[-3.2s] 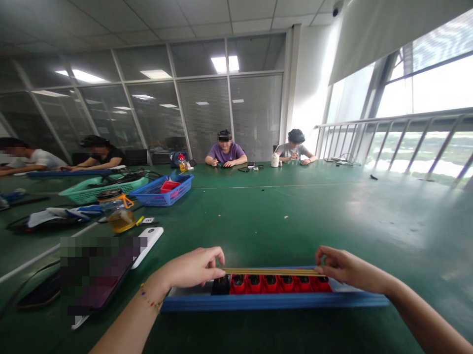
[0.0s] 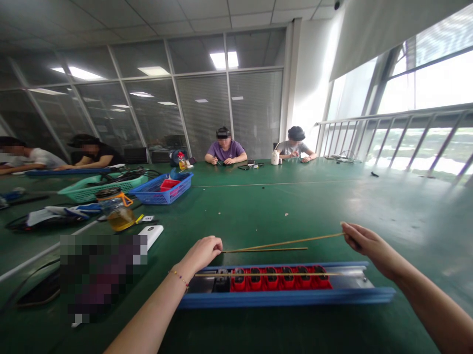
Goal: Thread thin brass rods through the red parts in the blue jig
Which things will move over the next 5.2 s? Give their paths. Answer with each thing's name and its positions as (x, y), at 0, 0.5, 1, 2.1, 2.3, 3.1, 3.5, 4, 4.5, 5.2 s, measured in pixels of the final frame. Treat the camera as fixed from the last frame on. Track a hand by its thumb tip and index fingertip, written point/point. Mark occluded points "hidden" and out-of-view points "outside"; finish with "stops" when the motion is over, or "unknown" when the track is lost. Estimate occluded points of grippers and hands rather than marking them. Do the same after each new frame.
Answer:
thin brass rod: (259, 250) (258, 252) (257, 252) (257, 251) (258, 250) (258, 251) (258, 253) (257, 246) (262, 244) (265, 270)
thin brass rod: (283, 243) (263, 250) (257, 251) (257, 252) (258, 252) (258, 252) (258, 253) (257, 246) (262, 244) (265, 272)
thin brass rod: (259, 274) (259, 274) (259, 274) (259, 262) (263, 239) (258, 255) (258, 254) (256, 246) (262, 244) (264, 274)
left hand: (220, 251)/(221, 254) (227, 253)/(222, 254) (222, 253)/(221, 254) (221, 251)/(221, 254) (222, 248)/(222, 253) (223, 253)/(222, 254) (218, 252)/(221, 255) (216, 246)/(220, 249) (224, 247)/(225, 248) (220, 273)/(217, 275)
right hand: (341, 225)/(348, 241) (314, 245)/(317, 250) (306, 248)/(304, 250) (312, 248)/(312, 257) (319, 237)/(319, 246) (299, 251)/(295, 248) (306, 253)/(297, 253) (305, 248)/(299, 247) (313, 241)/(313, 246) (319, 273)/(318, 265)

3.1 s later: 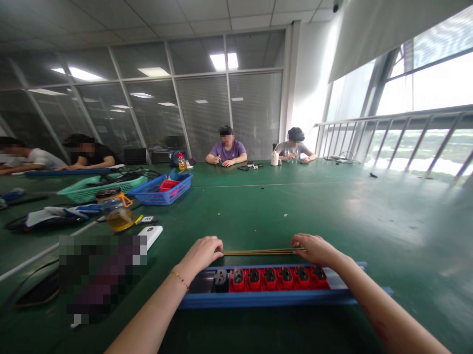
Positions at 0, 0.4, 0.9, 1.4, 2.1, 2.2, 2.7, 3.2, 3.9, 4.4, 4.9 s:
thin brass rod: (257, 251) (256, 253) (255, 246) (261, 244) (263, 270) (263, 270) (261, 270) (260, 266) (259, 243) (254, 248) (255, 250)
thin brass rod: (257, 252) (256, 253) (255, 246) (261, 244) (263, 272) stops
thin brass rod: (257, 255) (257, 254) (255, 246) (261, 244) (263, 274) stops
left hand: (222, 253)/(221, 254) (217, 253)/(220, 255) (215, 246)/(219, 249) (223, 247)/(224, 248) (218, 273)/(216, 275) (218, 275)/(217, 275) (217, 272)/(214, 275) (217, 266)/(214, 269) (215, 237)/(216, 239) (219, 251)/(221, 253) (219, 252)/(222, 253)
right hand: (298, 251)/(293, 248) (304, 253)/(296, 253) (304, 248)/(297, 248) (311, 241)/(311, 246) (317, 273)/(316, 265) (316, 273)/(315, 265) (317, 275)/(315, 267) (320, 274)/(316, 266) (328, 264)/(320, 250) (323, 274)/(317, 266) (318, 268)/(320, 271)

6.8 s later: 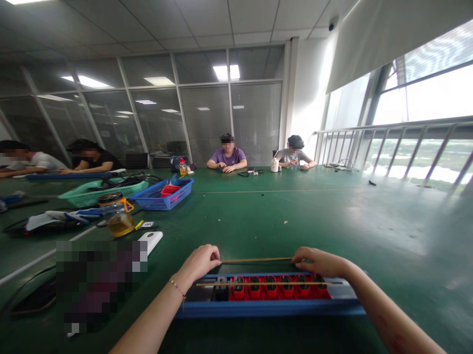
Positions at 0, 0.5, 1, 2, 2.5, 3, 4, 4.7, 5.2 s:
thin brass rod: (256, 261) (256, 259) (256, 257) (257, 258) (257, 258) (257, 261) (264, 260) (266, 276) (266, 278)
thin brass rod: (256, 262) (256, 260) (256, 259) (257, 259) (257, 259) (257, 262) (264, 261) (266, 278) (266, 280)
thin brass rod: (260, 284) (260, 284) (259, 282) (259, 262) (257, 261) (257, 263) (264, 262) (266, 279) (266, 282)
left hand: (220, 262)/(218, 262) (219, 260)/(218, 262) (219, 260)/(218, 262) (225, 260)/(219, 263) (220, 261)/(220, 262) (211, 261)/(220, 263) (230, 255)/(222, 264) (226, 277)/(220, 274) (226, 282)/(219, 278)
right hand: (298, 265)/(292, 264) (309, 264)/(307, 265) (320, 287)/(322, 280) (302, 261)/(303, 266) (301, 258)/(294, 255) (306, 261)/(296, 260) (311, 263)/(309, 262) (313, 279)/(319, 273) (313, 284)/(318, 274)

